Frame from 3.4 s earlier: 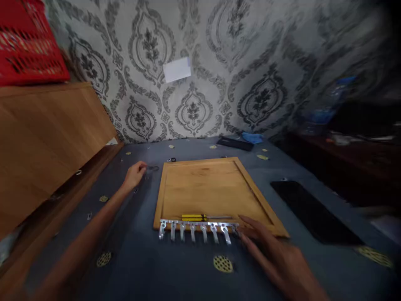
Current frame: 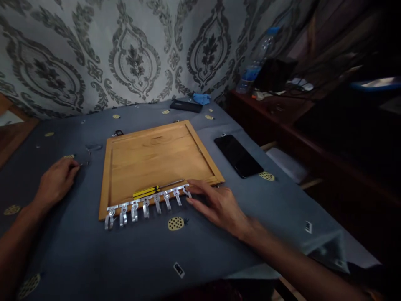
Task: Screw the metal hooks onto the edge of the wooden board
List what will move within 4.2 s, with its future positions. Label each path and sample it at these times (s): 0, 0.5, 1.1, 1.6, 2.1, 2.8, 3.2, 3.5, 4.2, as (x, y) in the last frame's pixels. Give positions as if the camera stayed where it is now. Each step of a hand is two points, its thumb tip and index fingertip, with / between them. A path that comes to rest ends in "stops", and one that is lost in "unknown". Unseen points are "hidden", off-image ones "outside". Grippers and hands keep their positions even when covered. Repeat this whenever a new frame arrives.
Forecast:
left hand: (77, 166)/(77, 169) (164, 176)/(164, 179) (185, 180)/(185, 185) (187, 183)/(185, 187) (187, 183)/(187, 182) (178, 176)/(177, 179) (173, 180)/(179, 186) (181, 199)/(187, 198) (196, 226)/(189, 205)

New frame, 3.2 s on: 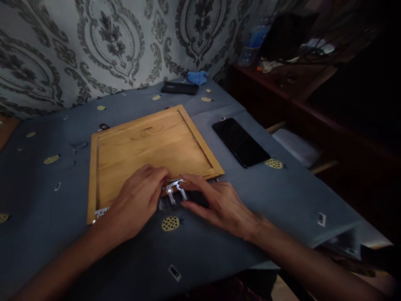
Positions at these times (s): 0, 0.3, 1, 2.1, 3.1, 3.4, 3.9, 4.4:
left hand: (161, 178)/(170, 184) (171, 199)/(179, 197) (190, 227)/(182, 204) (164, 228)/(174, 210) (177, 204)/(168, 187) (177, 203)/(168, 189) (179, 202)/(167, 191) (154, 207)/(152, 201)

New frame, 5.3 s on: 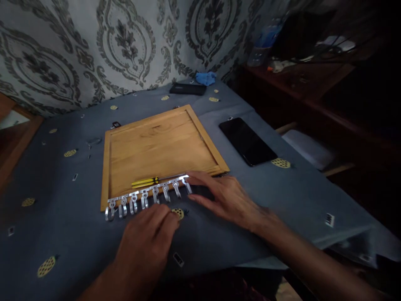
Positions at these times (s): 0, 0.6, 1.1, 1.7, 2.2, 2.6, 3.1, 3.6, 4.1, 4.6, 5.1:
left hand: (173, 218)/(177, 225) (181, 172)/(180, 179) (183, 174)/(181, 180) (184, 192)/(185, 173) (186, 196)/(186, 171) (188, 194)/(185, 170) (186, 191)/(182, 170) (186, 192)/(179, 166) (186, 194)/(179, 165) (186, 194)/(179, 166) (184, 192)/(182, 164)

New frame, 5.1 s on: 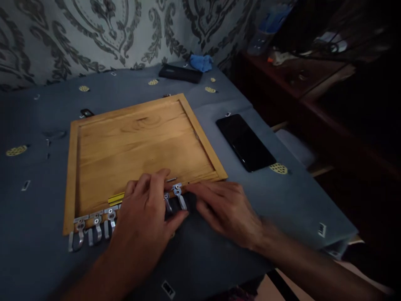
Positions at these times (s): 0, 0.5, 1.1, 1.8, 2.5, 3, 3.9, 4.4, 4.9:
left hand: (175, 204)/(174, 173) (177, 205)/(173, 171) (177, 204)/(173, 172) (177, 203)/(174, 174) (178, 204)/(175, 174) (177, 204)/(176, 174) (178, 205)/(174, 174) (167, 186)/(177, 184) (180, 203)/(181, 183)
right hand: (199, 194)/(185, 192) (196, 193)/(181, 184) (195, 193)/(181, 185) (198, 193)/(183, 186) (195, 198)/(183, 197) (195, 196)/(183, 196) (190, 199)/(183, 199) (196, 197)/(181, 200) (192, 200)/(180, 198)

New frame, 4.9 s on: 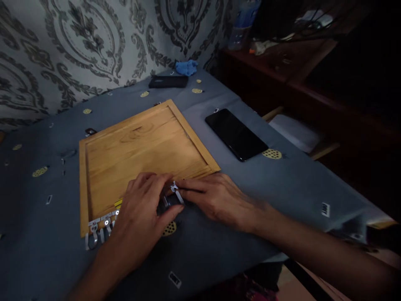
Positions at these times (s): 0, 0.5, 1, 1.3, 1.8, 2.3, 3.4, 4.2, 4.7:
left hand: (176, 198)/(175, 180) (175, 198)/(172, 177) (177, 199)/(173, 175) (178, 199)/(175, 176) (175, 198)/(174, 178) (157, 188)/(156, 173) (60, 233)/(68, 224) (76, 220)/(72, 213) (76, 220)/(71, 212)
right hand: (189, 195)/(178, 195) (189, 195)/(178, 196) (188, 196)/(177, 195) (187, 195)/(178, 195) (188, 192)/(178, 195) (188, 191)/(179, 196) (189, 191)/(174, 196) (187, 192)/(168, 199) (188, 193)/(168, 200)

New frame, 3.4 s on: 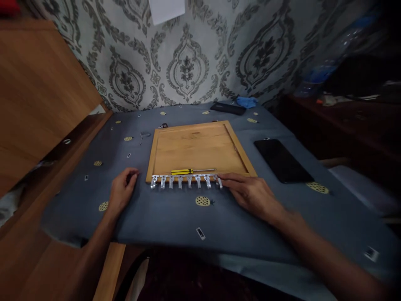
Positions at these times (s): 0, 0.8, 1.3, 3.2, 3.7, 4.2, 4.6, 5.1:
yellow and black screwdriver: (189, 171) (189, 171) (189, 171) hidden (205, 158) (207, 161) (208, 160) (216, 157)

